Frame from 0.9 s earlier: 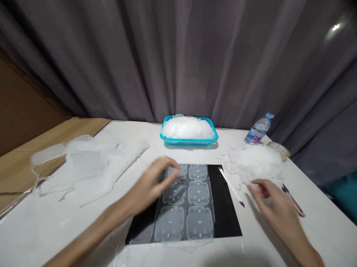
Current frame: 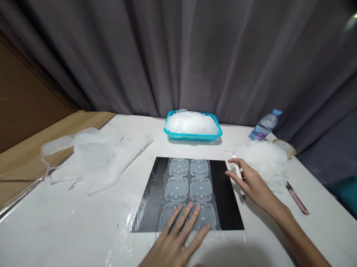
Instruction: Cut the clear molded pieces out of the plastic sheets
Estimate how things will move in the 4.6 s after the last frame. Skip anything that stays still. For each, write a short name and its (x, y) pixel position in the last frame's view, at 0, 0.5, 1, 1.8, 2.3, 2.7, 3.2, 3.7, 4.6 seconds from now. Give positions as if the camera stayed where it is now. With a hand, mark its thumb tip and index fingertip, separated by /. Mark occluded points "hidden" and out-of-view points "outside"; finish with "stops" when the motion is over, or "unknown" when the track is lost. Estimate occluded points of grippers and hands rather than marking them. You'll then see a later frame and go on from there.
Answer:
white flat cutting tool: (239, 175) (243, 180) (222, 181) (220, 182) (220, 184) (220, 184) (224, 187) (220, 192) (242, 160)
clear molded plastic piece: (199, 168) (202, 169) (202, 169) (202, 169) (202, 169) (202, 169) (202, 169) (202, 169) (191, 159)
left hand: (201, 261)/(213, 226) (205, 184)/(205, 164) (205, 187)/(205, 166) (205, 188)/(206, 167) (205, 189)/(206, 168) (205, 189)/(206, 168) (205, 188)/(206, 167) (204, 188)/(204, 162) (198, 159)/(193, 162)
right hand: (230, 172)/(229, 161) (225, 172)/(220, 162) (207, 180)/(208, 179) (206, 182)/(205, 183) (206, 183)/(204, 184) (206, 183)/(205, 184) (209, 184)/(207, 185) (204, 182)/(198, 178) (224, 144)/(214, 151)

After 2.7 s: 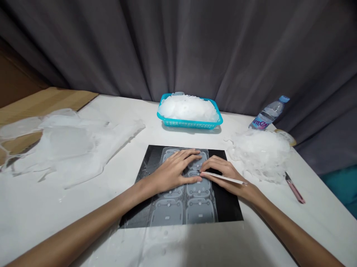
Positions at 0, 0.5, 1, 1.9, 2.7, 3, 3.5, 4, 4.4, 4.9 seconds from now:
white flat cutting tool: (223, 178) (227, 181) (221, 186) (261, 149) (214, 172) (210, 167) (221, 182) (221, 191) (221, 189) (223, 186)
clear molded plastic sheet: (185, 188) (185, 188) (185, 188) (185, 188) (185, 188) (185, 192) (191, 192) stops
clear molded plastic piece: (200, 160) (200, 160) (200, 160) (187, 149) (189, 153) (189, 170) (189, 168) (192, 168) stops
left hand: (202, 180)/(202, 158) (201, 179)/(203, 158) (201, 179)/(201, 152) (195, 149)/(189, 152) (200, 156)/(191, 153) (198, 175)/(190, 167) (197, 171)/(198, 162) (198, 170)/(198, 157) (201, 173)/(201, 157) (199, 173)/(202, 157)
right hand: (203, 175)/(202, 176) (206, 176)/(204, 177) (200, 174)/(195, 169) (226, 132)/(213, 140) (200, 159)/(199, 159) (209, 156)/(207, 157) (206, 164)/(204, 161) (206, 170)/(206, 172) (206, 170)/(205, 164) (208, 165)/(206, 163)

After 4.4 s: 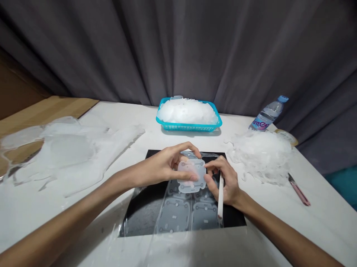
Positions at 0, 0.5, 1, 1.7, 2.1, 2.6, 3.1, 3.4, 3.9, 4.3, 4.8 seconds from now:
white flat cutting tool: (221, 195) (221, 190) (215, 193) (225, 151) (205, 118) (219, 129) (226, 135) (223, 136) (222, 136) (216, 140) (217, 127)
clear molded plastic piece: (192, 175) (191, 174) (190, 172) (207, 139) (203, 108) (197, 114) (183, 133) (183, 136) (186, 142) (183, 145) (207, 123)
left hand: (201, 178)/(201, 161) (199, 177)/(202, 161) (194, 163)/(200, 152) (186, 183)/(192, 155) (183, 187)/(187, 157) (182, 145)/(177, 121) (187, 150)/(186, 134) (188, 151)/(188, 137) (191, 150)/(192, 143) (187, 144)/(185, 144) (188, 168)/(188, 150)
right hand: (207, 174)/(205, 168) (208, 168)/(206, 166) (204, 167)/(201, 169) (217, 137)/(214, 137) (208, 106)/(205, 106) (207, 111)/(203, 112) (195, 123)/(194, 132) (192, 128)/(188, 131) (193, 129)/(189, 137) (190, 135)/(189, 142) (214, 117)/(214, 121)

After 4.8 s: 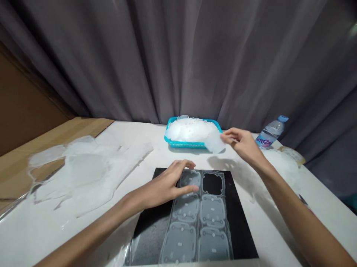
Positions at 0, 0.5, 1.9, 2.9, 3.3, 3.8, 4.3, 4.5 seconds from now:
white flat cutting tool: (225, 147) (224, 138) (211, 202) (217, 188) (233, 166) (223, 176) (210, 177) (209, 180)
clear molded plastic piece: (215, 142) (212, 134) hidden hidden hidden hidden hidden hidden
clear molded plastic piece: (190, 180) (190, 180) (190, 180) (192, 173) (197, 169) (187, 164) (182, 170) (183, 171)
left hand: (198, 188)/(197, 169) (193, 190)/(194, 178) (187, 201)/(194, 181) (190, 202)/(195, 163) (194, 188)/(193, 153) (196, 169)/(194, 167) (192, 171)/(190, 171) (193, 170)/(188, 170)
right hand: (220, 137)/(221, 140) (221, 129)/(217, 135) (191, 197)/(189, 197) (204, 167)/(199, 168) (207, 164)/(201, 164) (211, 159)/(201, 157) (191, 175)/(196, 161) (191, 178)/(193, 165)

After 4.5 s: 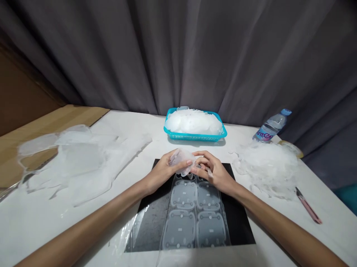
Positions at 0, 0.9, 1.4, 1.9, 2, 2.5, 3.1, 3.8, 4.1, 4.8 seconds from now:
white flat cutting tool: (209, 171) (206, 176) (206, 178) (210, 166) (210, 167) (211, 174) (211, 199) (219, 162) (223, 131) (242, 191)
clear molded plastic piece: (183, 162) (182, 165) (183, 164) (185, 171) (186, 171) (188, 172) (188, 175) (202, 143) (212, 126) hidden
clear molded plastic piece: (209, 196) (209, 196) (209, 196) (216, 191) (215, 192) (214, 194) (214, 194) (214, 194) (214, 194) (207, 191)
left hand: (193, 161)/(188, 161) (195, 164)/(187, 165) (195, 164)/(187, 165) (199, 174)/(189, 175) (198, 171)/(191, 173) (195, 166)/(192, 172) (196, 169)/(190, 175) (200, 192)/(203, 168) (194, 188)/(198, 174) (207, 204)/(209, 181)
right hand: (191, 169)/(192, 156) (194, 168)/(194, 169) (194, 169)/(195, 170) (207, 157)/(207, 155) (206, 157)/(207, 151) (195, 167)/(195, 166) (202, 178)/(198, 177) (215, 141)/(214, 142) (223, 125)/(222, 126) (217, 183)/(216, 188)

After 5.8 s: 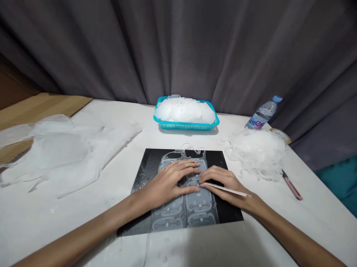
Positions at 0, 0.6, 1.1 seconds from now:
white flat cutting tool: (226, 190) (227, 200) (236, 160)
clear molded plastic piece: (196, 173) (196, 173) (207, 152)
left hand: (199, 192)/(203, 174) (199, 192)/(201, 174) (199, 190)/(196, 154)
right hand: (204, 186)/(201, 186) (206, 187)/(200, 188) (219, 149)/(214, 150)

